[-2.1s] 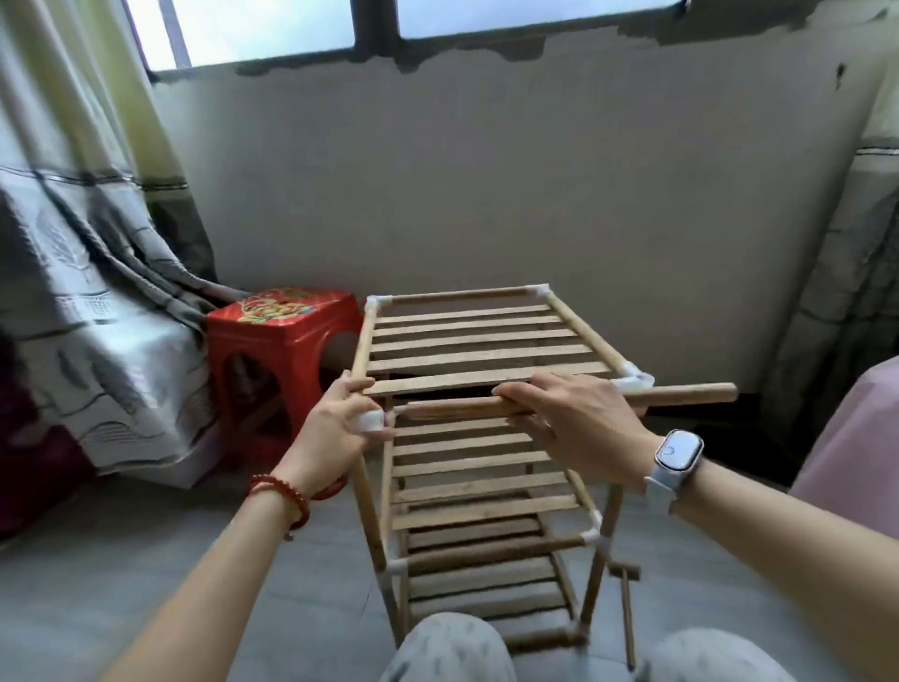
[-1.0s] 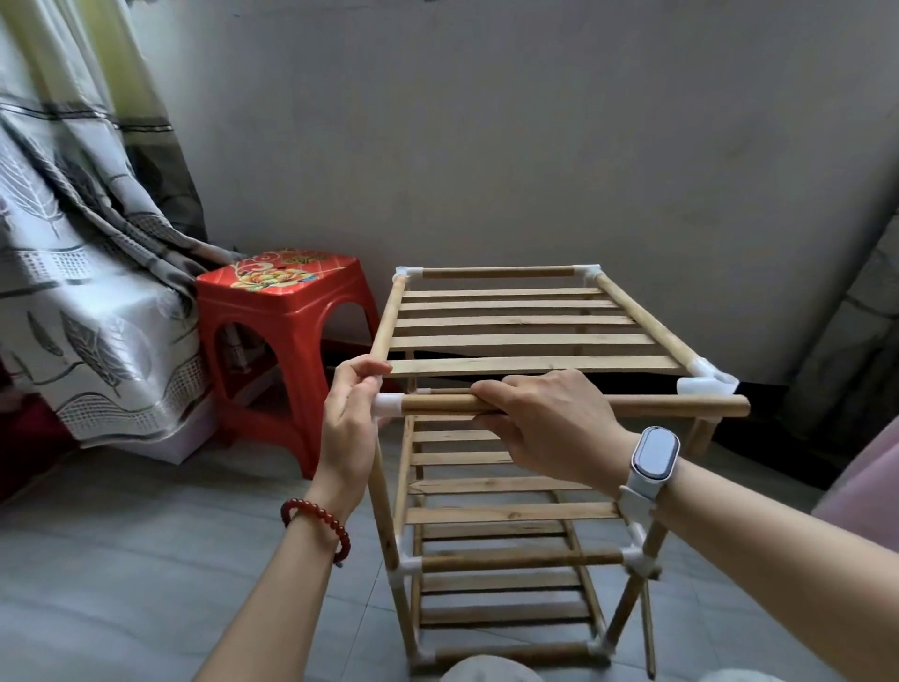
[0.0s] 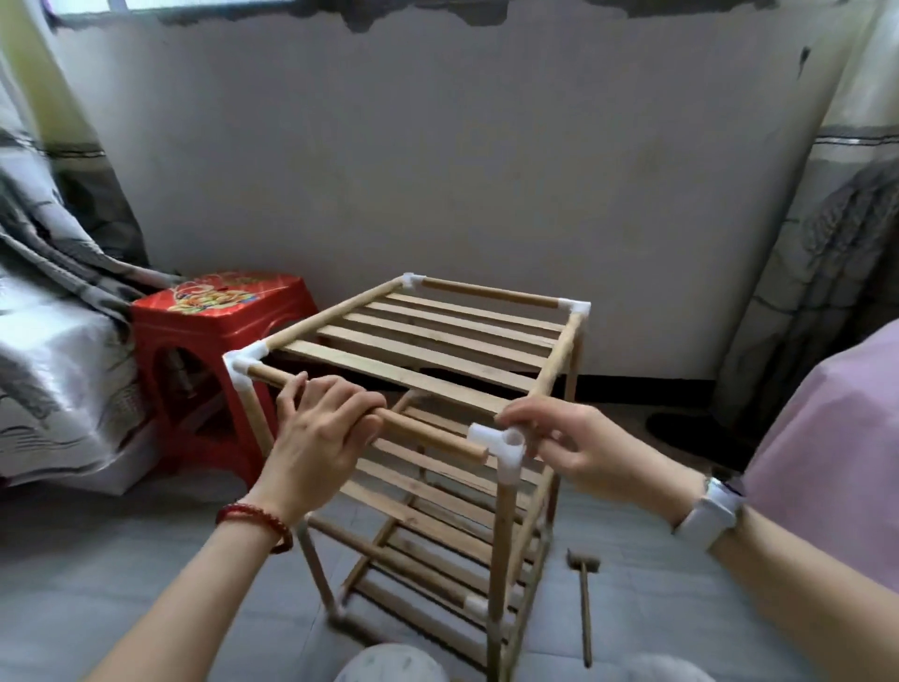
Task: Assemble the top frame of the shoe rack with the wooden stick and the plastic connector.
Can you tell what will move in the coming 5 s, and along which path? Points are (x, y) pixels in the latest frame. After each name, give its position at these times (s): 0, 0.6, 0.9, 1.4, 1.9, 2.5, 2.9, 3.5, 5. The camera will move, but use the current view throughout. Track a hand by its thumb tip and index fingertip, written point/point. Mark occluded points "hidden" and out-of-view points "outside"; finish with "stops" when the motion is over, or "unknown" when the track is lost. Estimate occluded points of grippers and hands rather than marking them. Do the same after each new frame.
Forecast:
wooden slatted shoe rack: (435, 457) (432, 453) (428, 458) (430, 456) (418, 461) (417, 454) (417, 457) (436, 465) (420, 458)
round wooden stick: (362, 408) (364, 415) (362, 422) (348, 419) (343, 409) (346, 410) (347, 408) (329, 403) (273, 355)
left hand: (386, 405)/(390, 405) (525, 425)/(497, 430) (522, 441)/(495, 449) (494, 499)/(489, 428) (427, 458)/(443, 443) (439, 450)/(469, 424) (497, 468)/(470, 459) (460, 440)/(463, 436) (287, 382)/(298, 361)
right hand: (523, 442)/(489, 427) (503, 406)/(494, 375) (513, 409)/(481, 377) (525, 410)/(494, 371) (472, 469)/(486, 461) (458, 472)/(476, 471) (498, 392)/(489, 415) (464, 407)/(455, 434) (328, 430)/(330, 415)

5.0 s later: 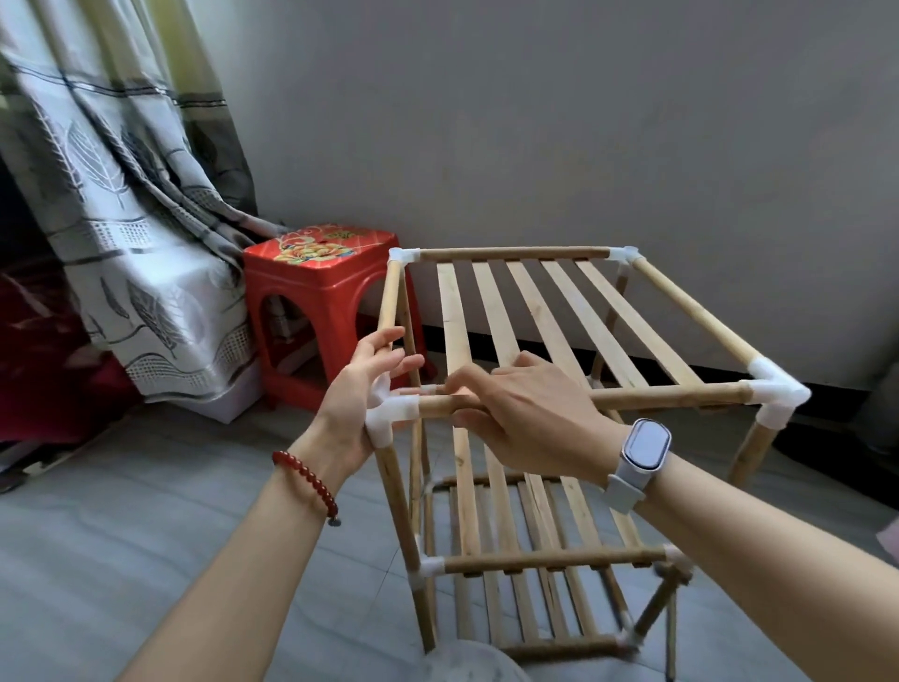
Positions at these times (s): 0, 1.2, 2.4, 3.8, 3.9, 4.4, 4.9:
wooden slatted shoe rack: (541, 450) (522, 448) (486, 436) (446, 429) (445, 432) stops
round wooden stick: (388, 316) (382, 301) (515, 396) (311, 356) (311, 356) (305, 351) (315, 369)
left hand: (400, 347)/(412, 325) (378, 331)/(361, 339) (419, 335)/(414, 337) (426, 419)/(419, 392) (424, 420)/(419, 393) (416, 405)/(411, 398) (452, 462)/(417, 429)
right hand: (444, 405)/(444, 388) (696, 357)/(699, 369) (662, 333)/(660, 323) (425, 367)/(414, 376) (423, 367)/(412, 379) (424, 366)/(409, 390) (461, 380)/(448, 407)

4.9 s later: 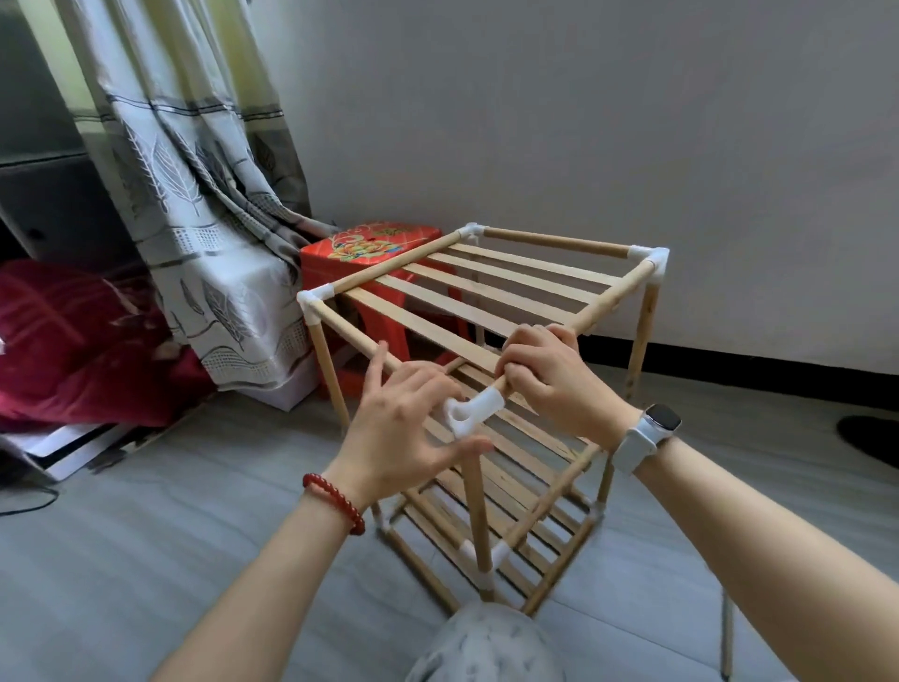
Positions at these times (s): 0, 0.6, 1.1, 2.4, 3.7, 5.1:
wooden slatted shoe rack: (485, 408) (491, 413) (491, 417) (467, 418) (546, 396) (543, 445)
round wooden stick: (372, 349) (403, 373) (397, 372) (379, 361) (442, 319) (621, 614)
left hand: (497, 434)/(464, 407) (561, 409)/(521, 426) (556, 392)/(531, 411) (455, 375)/(446, 408) (521, 251)/(532, 256) (600, 564)/(580, 539)
right hand: (506, 361)/(493, 386) (548, 367)/(528, 385) (545, 365)/(528, 381) (516, 388)/(538, 382) (604, 246)/(603, 228) (631, 520)/(605, 472)

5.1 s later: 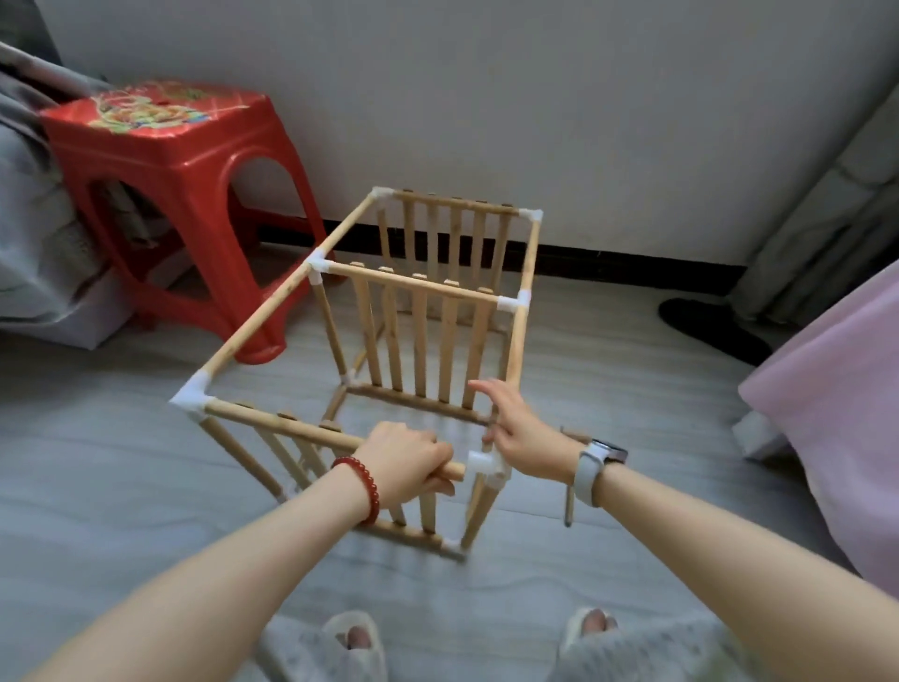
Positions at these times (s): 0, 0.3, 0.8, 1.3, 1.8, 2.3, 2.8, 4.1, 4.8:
wooden slatted shoe rack: (400, 359) (414, 362) (410, 348) (415, 362) (398, 362) (396, 361) (408, 357) (413, 333) (377, 306)
round wooden stick: (480, 513) (528, 512) (527, 496) (526, 507) (525, 519) (530, 513) (525, 527) (573, 422) (466, 136)
left hand: (460, 471)/(442, 450) (531, 489)/(505, 447) (513, 426)/(501, 452) (520, 422)/(499, 454) (529, 485)/(511, 470) (537, 472)/(511, 477) (544, 493)/(499, 512) (513, 386)/(509, 371) (347, 183)/(340, 179)
right hand: (490, 423)/(465, 379) (546, 386)/(544, 389) (545, 397)/(555, 420) (549, 395)/(552, 418) (552, 409)/(562, 425) (557, 408)/(555, 427) (547, 411)/(536, 435) (516, 336)/(524, 361) (377, 301)/(395, 287)

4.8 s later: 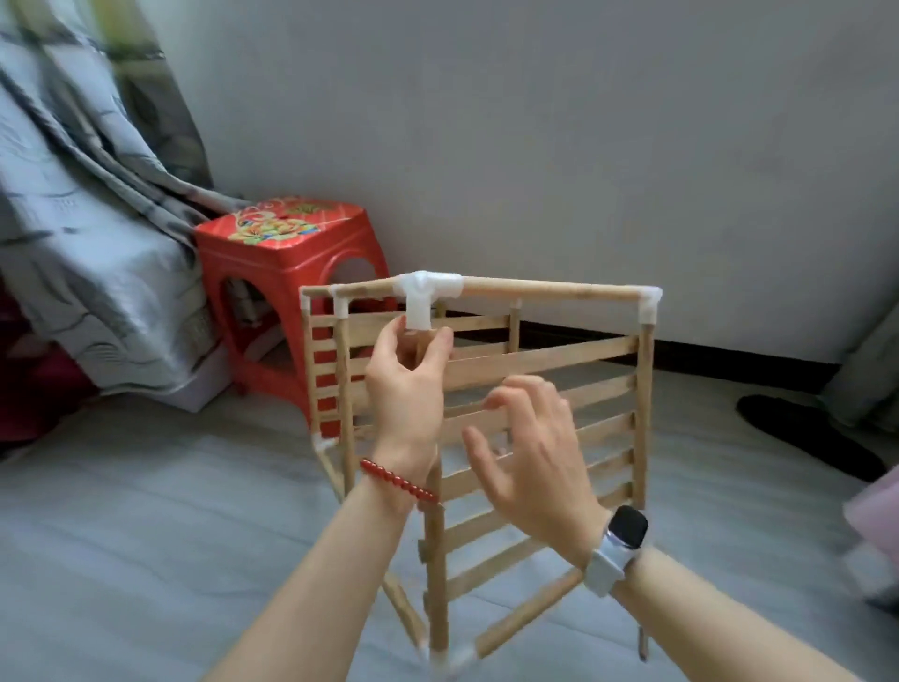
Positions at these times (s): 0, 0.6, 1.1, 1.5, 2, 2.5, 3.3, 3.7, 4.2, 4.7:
wooden slatted shoe rack: (464, 429) (486, 405) (498, 383) (405, 410) (407, 397) (409, 385) (427, 395) (455, 399) (463, 400) (457, 392)
round wooden stick: (548, 290) (509, 222) (407, 213) (261, 337) (267, 340) (272, 334) (284, 346) (299, 347) (314, 334) (307, 338)
left hand: (444, 323)/(441, 321) (471, 312)/(488, 252) (506, 283)/(476, 272) (416, 392)/(391, 380) (389, 408)/(371, 396) (404, 401)/(389, 402) (432, 412)/(418, 423) (443, 420)/(424, 426) (416, 357)/(424, 404) (365, 363)/(400, 397)
right hand: (464, 426)/(477, 407) (539, 396)/(534, 366) (564, 282)/(546, 246) (417, 358)/(376, 346) (396, 379)/(392, 388) (412, 360)/(398, 382) (438, 366)/(422, 399) (448, 383)/(429, 410) (466, 334)/(472, 355) (470, 325)/(476, 368)

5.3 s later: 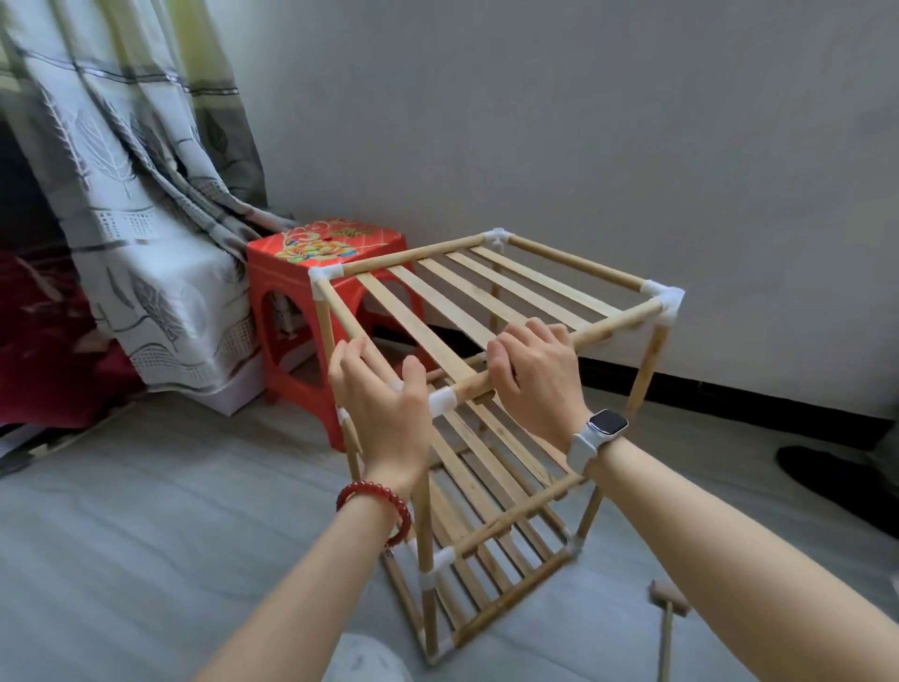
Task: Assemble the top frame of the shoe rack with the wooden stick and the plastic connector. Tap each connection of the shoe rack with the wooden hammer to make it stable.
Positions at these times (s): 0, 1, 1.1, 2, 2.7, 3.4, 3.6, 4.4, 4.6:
wooden slatted shoe rack: (485, 429) (477, 425) (482, 430) (495, 452) (494, 452) (513, 378) (521, 385) (444, 454) (455, 456)
round wooden stick: (358, 337) (533, 232) (569, 250) (615, 398) (616, 395) (594, 223) (557, 197) (289, 327) (370, 329)
small wooden hammer: (667, 626) (667, 626) (667, 626) (670, 626) (662, 448) (652, 212) (620, 183) (428, 326) (528, 294)
left hand: (410, 355)/(378, 338) (604, 248)/(598, 285) (602, 311)/(600, 336) (622, 475)/(618, 448) (621, 476)/(599, 473) (623, 294)/(613, 314) (606, 277)/(602, 303) (351, 367)/(361, 352) (470, 366)/(452, 327)
right hand: (495, 340)/(497, 366) (620, 318)/(609, 308) (643, 341)/(632, 330) (655, 616)/(672, 617) (646, 460)/(631, 469) (642, 240)/(636, 270) (616, 216)/(622, 256) (463, 335)/(474, 343) (563, 321)/(557, 329)

